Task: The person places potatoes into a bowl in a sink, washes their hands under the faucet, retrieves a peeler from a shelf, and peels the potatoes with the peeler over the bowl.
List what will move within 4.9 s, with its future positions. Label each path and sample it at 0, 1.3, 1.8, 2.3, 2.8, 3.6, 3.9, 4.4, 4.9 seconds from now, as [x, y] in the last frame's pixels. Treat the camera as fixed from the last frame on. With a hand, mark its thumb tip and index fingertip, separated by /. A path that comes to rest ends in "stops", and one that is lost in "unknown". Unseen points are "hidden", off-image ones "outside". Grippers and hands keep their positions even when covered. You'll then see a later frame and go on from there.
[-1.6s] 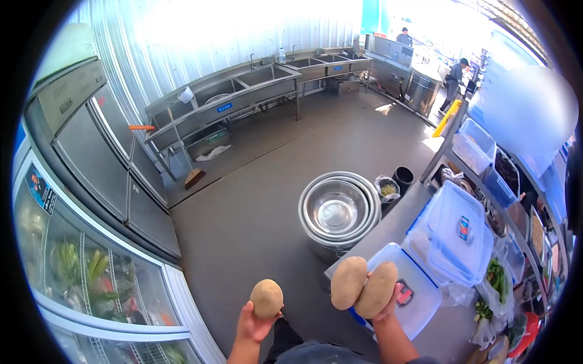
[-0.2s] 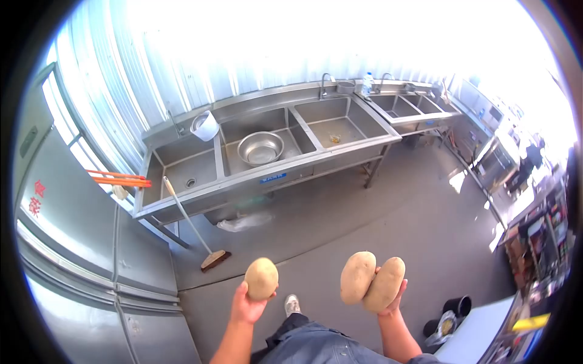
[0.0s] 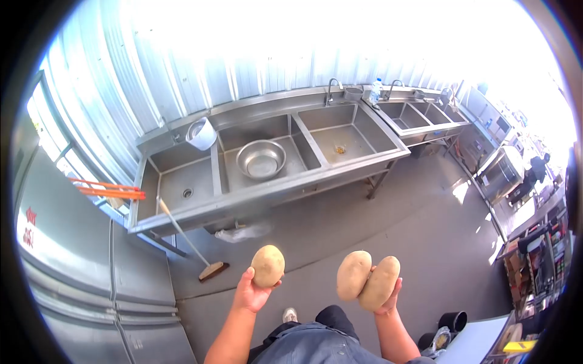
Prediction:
round brown potato: [268, 266] [254, 160] [250, 152] stops
oblong brown potato: [353, 275] [265, 161] [261, 154] stops
large long potato: [380, 283] [275, 158] [269, 152] [278, 148] stops
chrome faucet lever handle: [331, 100] [331, 100] [331, 100] [331, 100] [331, 100] [331, 100] [334, 86] [340, 75] [340, 75]
left hand: [251, 271]/[268, 260] [248, 150]/[253, 152] [251, 147]/[246, 150] [272, 129]/[272, 131] [328, 100]/[328, 101] [342, 107]/[343, 108] [343, 114]/[344, 115] [344, 88]/[343, 92] [342, 85]/[345, 90]
right hand: [406, 280]/[374, 269] [271, 138]/[269, 148] [268, 135]/[270, 145] [332, 122]/[326, 128] [391, 114]/[383, 115] [344, 85]/[343, 82] [338, 81]/[336, 78] [345, 86]/[337, 93] [342, 90]/[340, 95]

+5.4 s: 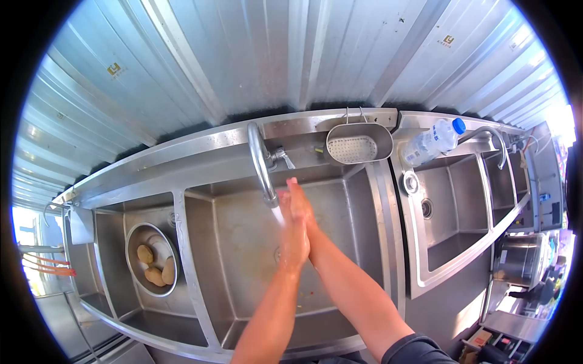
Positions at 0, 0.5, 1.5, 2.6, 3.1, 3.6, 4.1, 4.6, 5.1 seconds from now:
left hand: [281, 210]/[292, 208] [294, 200]/[299, 194] [230, 290]/[244, 289] unknown
right hand: [291, 184]/[278, 191] [287, 230]/[283, 216] [291, 186]/[288, 179] unknown

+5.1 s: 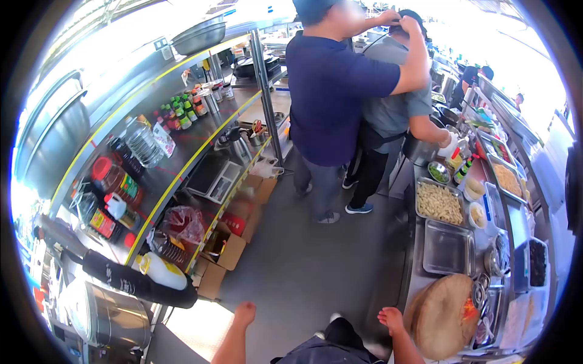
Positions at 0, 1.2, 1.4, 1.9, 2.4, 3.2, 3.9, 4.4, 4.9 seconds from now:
white Y-shaped peeler: hidden hidden hidden [258, 135] [261, 124] [229, 240] outside hidden hidden
left hand: [251, 306]/[251, 307] [263, 131]/[262, 131] [259, 131]/[258, 128] [254, 133]/[254, 134] [262, 130]/[263, 129] [242, 260]/[232, 258] outside unknown
right hand: [384, 309]/[382, 309] [348, 232]/[347, 237] [346, 225]/[345, 232] [343, 218]/[343, 226] [339, 203]/[340, 208] [232, 247]/[230, 254] outside outside unknown

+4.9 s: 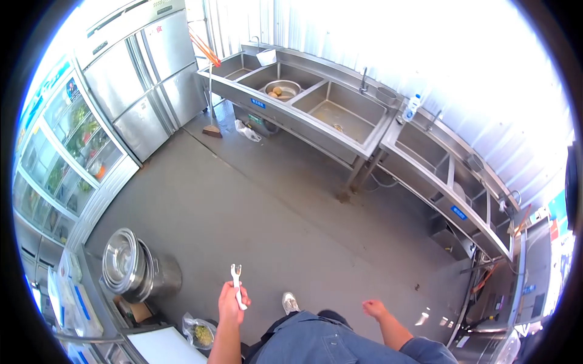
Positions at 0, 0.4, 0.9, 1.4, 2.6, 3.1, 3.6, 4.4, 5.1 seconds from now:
large long potato: hidden [283, 97] [283, 97] [283, 97] [282, 107] [283, 101] [282, 87] [286, 86] [291, 84]
white Y-shaped peeler: [238, 285] [233, 158] [230, 95] [241, 77] [247, 73] [255, 74] [282, 71] stops
left hand: [236, 288]/[239, 285] [232, 160]/[234, 158] [230, 95]/[232, 95] [240, 77]/[241, 77] [246, 72]/[247, 73] [255, 73]/[256, 75] [279, 71]/[282, 71] stops
right hand: [363, 302]/[362, 305] [351, 238]/[350, 241] [295, 95]/[297, 95] [283, 91]/[287, 93] [281, 107]/[280, 103] [281, 98]/[286, 99] [287, 81]/[285, 85] [291, 81]/[288, 84] [295, 79]/[291, 82]

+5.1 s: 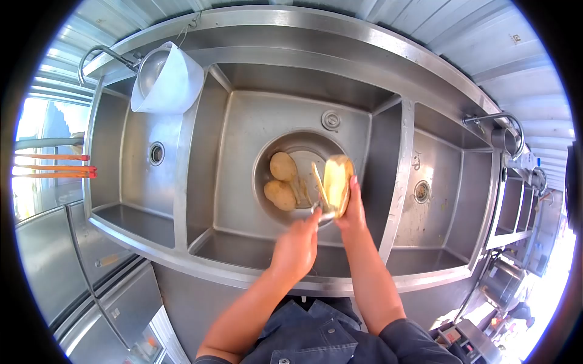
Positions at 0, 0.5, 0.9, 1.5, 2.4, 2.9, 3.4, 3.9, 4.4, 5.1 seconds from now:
large long potato: [337, 186] [336, 183] [331, 193] [335, 200] [347, 184] [343, 186] [344, 182] [345, 181] [342, 182] [346, 184]
white Y-shaped peeler: [322, 217] [317, 197] [313, 176] [312, 181] [326, 248] [321, 226] [315, 207] [325, 218] [312, 195] [323, 222]
left hand: [315, 232]/[318, 212] [314, 218]/[317, 200] [303, 194]/[308, 175] [304, 200]/[308, 181] [318, 254]/[323, 239] [310, 235]/[315, 219] [311, 223]/[313, 207] [314, 223]/[316, 208] [309, 212]/[310, 197] [311, 232]/[315, 215]
right hand: [354, 176]/[332, 171] [353, 173]/[334, 169] [355, 182]/[328, 174] [361, 183]/[334, 177] [375, 169]/[348, 161] [366, 174]/[345, 168] [357, 172]/[347, 169] [351, 174]/[351, 170] [354, 176]/[347, 167] [367, 178]/[352, 161]

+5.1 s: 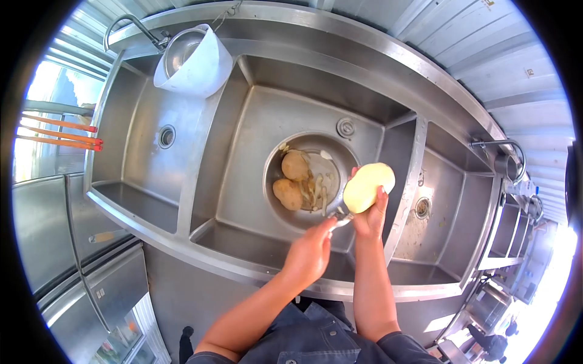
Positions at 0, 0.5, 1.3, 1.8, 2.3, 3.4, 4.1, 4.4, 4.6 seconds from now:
large long potato: [368, 187] [362, 197] [363, 190] [363, 193] [350, 218] [358, 199] [351, 211] [362, 196] [356, 204]
white Y-shaped peeler: [339, 222] [344, 200] [341, 222] [342, 237] [336, 206] [328, 224] [342, 190] [338, 239] [338, 199]
left hand: [326, 230]/[331, 214] [333, 213]/[339, 197] [328, 235]/[336, 220] [328, 243]/[338, 227] [326, 221]/[331, 205] [323, 242]/[332, 220] [329, 206]/[336, 188] [325, 249]/[333, 232] [326, 217]/[332, 200]
right hand: [383, 185]/[368, 168] [376, 187]/[358, 178] [384, 182]/[363, 172] [382, 181]/[358, 174] [372, 187]/[349, 180] [381, 182]/[363, 181] [371, 188]/[347, 185] [379, 181]/[358, 177] [377, 188]/[353, 182]

